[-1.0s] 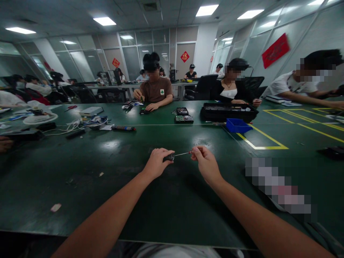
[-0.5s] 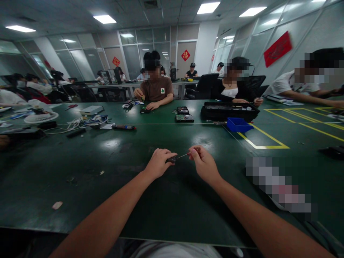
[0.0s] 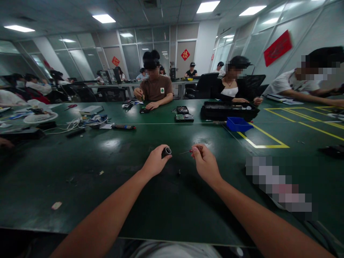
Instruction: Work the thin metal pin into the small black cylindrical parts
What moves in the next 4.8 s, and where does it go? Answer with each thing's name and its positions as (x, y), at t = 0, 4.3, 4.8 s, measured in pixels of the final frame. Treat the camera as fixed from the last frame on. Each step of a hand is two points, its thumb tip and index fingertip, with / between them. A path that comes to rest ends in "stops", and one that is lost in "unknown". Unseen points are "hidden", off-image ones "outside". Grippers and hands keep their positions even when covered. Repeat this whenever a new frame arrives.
black cylindrical housing with silver rim: (166, 152) hidden (30, 177)

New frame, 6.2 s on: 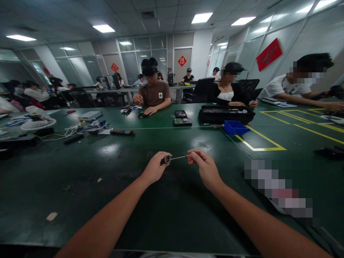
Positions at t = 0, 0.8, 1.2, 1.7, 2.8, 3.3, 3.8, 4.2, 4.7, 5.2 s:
right hand: (191, 152)/(187, 153) (186, 155)/(190, 164) (186, 156)/(182, 160) (189, 155)/(184, 157) (192, 151)/(190, 154) (192, 151)/(190, 154) (191, 152)/(189, 155) (188, 152)/(187, 160) (186, 154)/(186, 160) (190, 153)/(185, 154)

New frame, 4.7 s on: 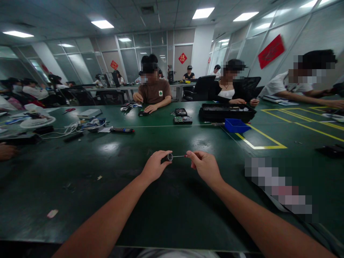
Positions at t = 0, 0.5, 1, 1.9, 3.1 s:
thin metal pin tool with red handle: (183, 156) (184, 157) (184, 157) (188, 150) (186, 151)
left hand: (170, 162)/(173, 152) (170, 162)/(173, 153) (171, 163)/(173, 153) (169, 160)/(171, 153) (178, 164)/(178, 164)
right hand: (187, 152)/(186, 158) (190, 151)/(185, 152) (190, 152)/(189, 151) (196, 147)/(194, 147) (196, 147)/(193, 147)

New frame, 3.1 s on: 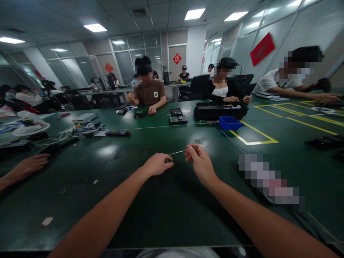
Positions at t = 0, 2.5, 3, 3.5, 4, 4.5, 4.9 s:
thin metal pin tool with red handle: (180, 151) (179, 153) (179, 153) (179, 154) (178, 156) (177, 160) (178, 167)
black cylindrical housing with silver rim: (168, 161) (26, 188) (27, 187) (27, 186) (51, 174) (134, 151) (165, 157)
left hand: (173, 164)/(173, 164) (33, 184)/(32, 177) unknown
right hand: (189, 146)/(186, 147) (187, 147)/(185, 149) (187, 147)/(185, 149) (187, 147)/(185, 149) (184, 148)/(183, 151) (182, 150)/(182, 155) (180, 152)/(182, 158)

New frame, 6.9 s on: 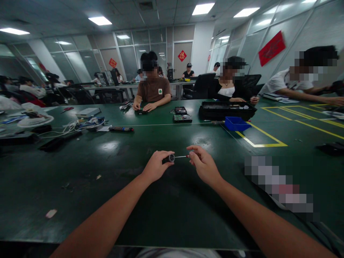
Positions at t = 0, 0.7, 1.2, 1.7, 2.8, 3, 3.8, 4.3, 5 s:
right hand: (190, 152)/(186, 151) (196, 145)/(194, 150) (193, 148)/(191, 150) (189, 150)/(188, 151) (188, 151)/(187, 151) (188, 151)/(187, 151) (185, 154)/(183, 152) (192, 147)/(189, 149) (191, 149)/(189, 152)

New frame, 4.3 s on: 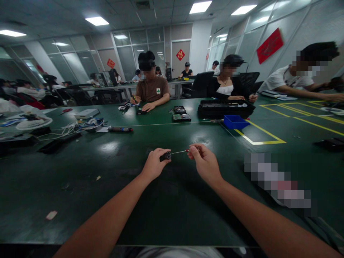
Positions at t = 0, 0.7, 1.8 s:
black cylindrical housing with silver rim: (166, 156) (166, 156) (171, 160)
left hand: (169, 160)/(171, 151) (170, 160)/(171, 151) (176, 163)/(172, 158)

